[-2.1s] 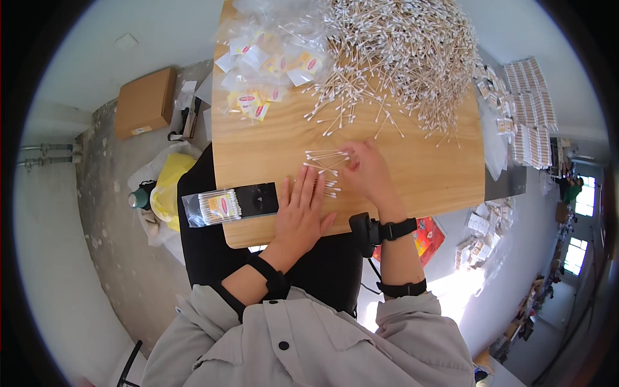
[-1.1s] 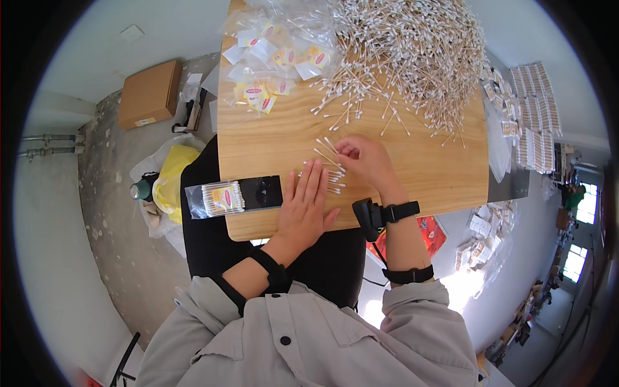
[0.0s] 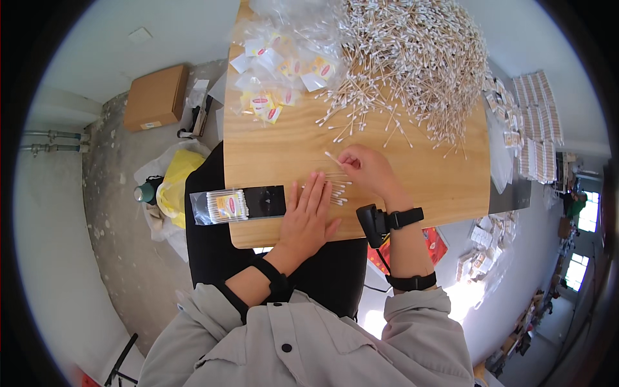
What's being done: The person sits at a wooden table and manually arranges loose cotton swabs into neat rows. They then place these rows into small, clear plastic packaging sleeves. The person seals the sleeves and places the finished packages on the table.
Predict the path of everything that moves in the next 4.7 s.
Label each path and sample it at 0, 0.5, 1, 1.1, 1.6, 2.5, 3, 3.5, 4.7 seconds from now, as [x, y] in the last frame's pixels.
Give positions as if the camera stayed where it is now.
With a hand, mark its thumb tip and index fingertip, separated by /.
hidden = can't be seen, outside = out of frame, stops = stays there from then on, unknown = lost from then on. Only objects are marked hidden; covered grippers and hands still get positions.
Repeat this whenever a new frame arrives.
right hand: [344, 166]/[344, 163] [341, 168]/[339, 162] [344, 168]/[345, 164] [346, 167]/[347, 163] [343, 146]/[344, 138] [346, 138]/[358, 123] [342, 161]/[338, 146] [364, 140]/[365, 132] [355, 171]/[355, 163]

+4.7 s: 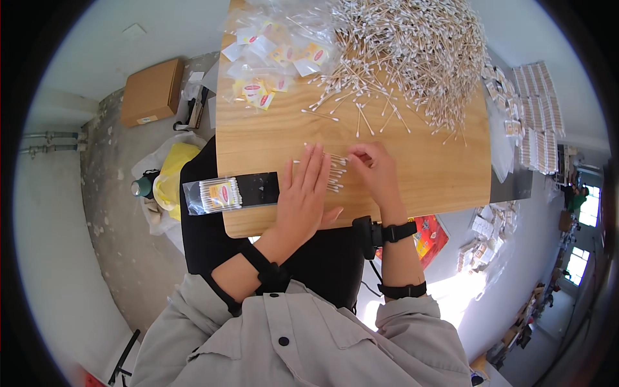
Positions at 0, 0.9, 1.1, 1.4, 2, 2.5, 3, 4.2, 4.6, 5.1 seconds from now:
left hand: [335, 209]/[324, 154] [320, 213]/[308, 159] [322, 216]/[315, 162] [330, 209]/[321, 148] [330, 207]/[328, 143] [324, 211]/[318, 148] [318, 203]/[286, 147] [320, 197]/[288, 141] [329, 208]/[315, 150] [324, 202]/[314, 158]
right hand: [350, 157]/[351, 149] [331, 154]/[334, 151] [349, 144]/[350, 140] [344, 158]/[345, 152] [343, 163]/[344, 161] [355, 148]/[356, 145] [355, 157]/[351, 141] [355, 153]/[358, 136] [338, 175]/[348, 151] [358, 160]/[348, 143]

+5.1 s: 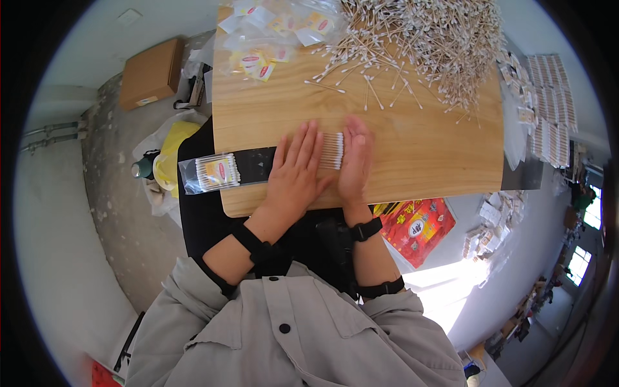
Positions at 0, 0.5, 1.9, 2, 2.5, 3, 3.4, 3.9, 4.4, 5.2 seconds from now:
clear plastic swab sleeve with yellow label: [212, 172] [212, 172] [212, 172] [212, 172] [212, 172] [212, 172] [220, 169] [228, 168] [229, 168] [224, 169]
row of cotton swabs: [329, 151] [323, 151] [278, 162] [277, 162] [272, 162] [272, 162] [267, 162] [265, 163] [253, 165] [248, 166]
left hand: [328, 179]/[318, 132] [324, 177]/[313, 134] [294, 194]/[266, 143] [294, 193]/[265, 144] [291, 212]/[269, 159] [291, 207]/[266, 156] [199, 162]/[182, 152] [203, 153]/[212, 158] [204, 154]/[213, 159] [198, 156]/[212, 161]
right hand: [365, 135]/[355, 117] [352, 133]/[344, 114] [295, 138]/[300, 113] [292, 137]/[295, 111] [286, 133]/[288, 110] [285, 134]/[286, 113] [285, 131]/[284, 111] [284, 133]/[281, 112] [269, 136]/[265, 115] [263, 150]/[268, 129]

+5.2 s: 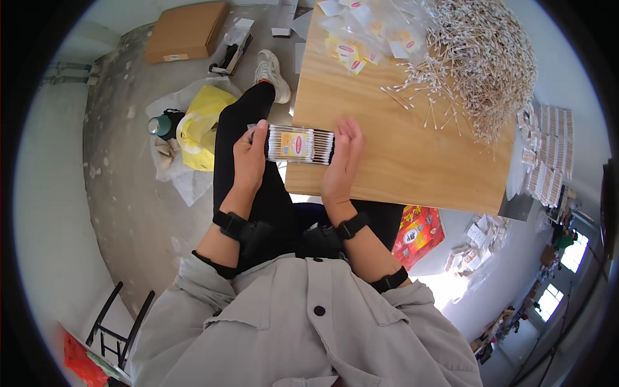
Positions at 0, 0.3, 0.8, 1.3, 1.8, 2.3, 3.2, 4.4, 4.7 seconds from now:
left hand: [261, 122]/[273, 132] [266, 123]/[275, 131] [266, 123]/[276, 132] [266, 123]/[276, 132] [228, 135]/[225, 124] [383, 167]/[390, 130] [384, 174]/[396, 142] [387, 173]/[394, 126] [387, 170]/[394, 121]
right hand: [343, 136]/[347, 118] [320, 133]/[329, 111] [310, 133]/[319, 111] [308, 135]/[314, 113] [382, 112]/[396, 100] [401, 135]/[407, 128] [441, 114]/[450, 113] [411, 142]/[412, 139] [412, 140]/[412, 137]

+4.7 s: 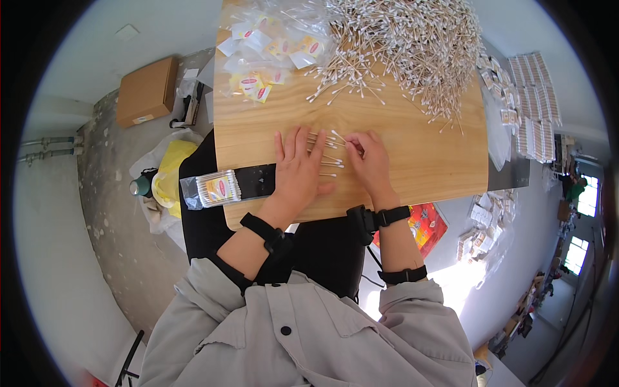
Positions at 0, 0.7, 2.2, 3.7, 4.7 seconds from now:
left hand: [331, 184]/[321, 132] [330, 199]/[320, 143] [327, 200]/[316, 149] [330, 202]/[318, 152] [331, 203]/[318, 153]
right hand: [349, 144]/[348, 141] [340, 134]/[337, 130] [347, 142]/[345, 127] [331, 144]/[334, 142] [361, 110]/[362, 104]

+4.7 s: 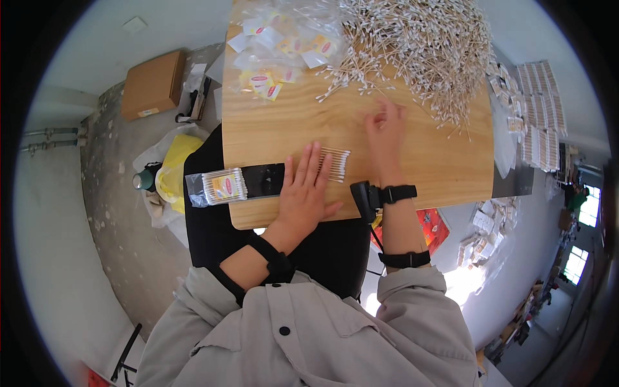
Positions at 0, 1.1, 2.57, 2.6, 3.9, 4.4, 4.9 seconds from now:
row of cotton swabs: [334, 164] [328, 163] [290, 175] stops
left hand: [338, 205]/[327, 154] [329, 196]/[306, 138] [304, 202]/[275, 159] [305, 203]/[275, 159] [313, 211]/[277, 163] unknown
right hand: [372, 113]/[374, 107] [372, 153]/[367, 136] [306, 156]/[304, 142] [307, 155]/[308, 141] [317, 138]/[324, 121] [297, 160]/[295, 157] [315, 153]/[311, 142]

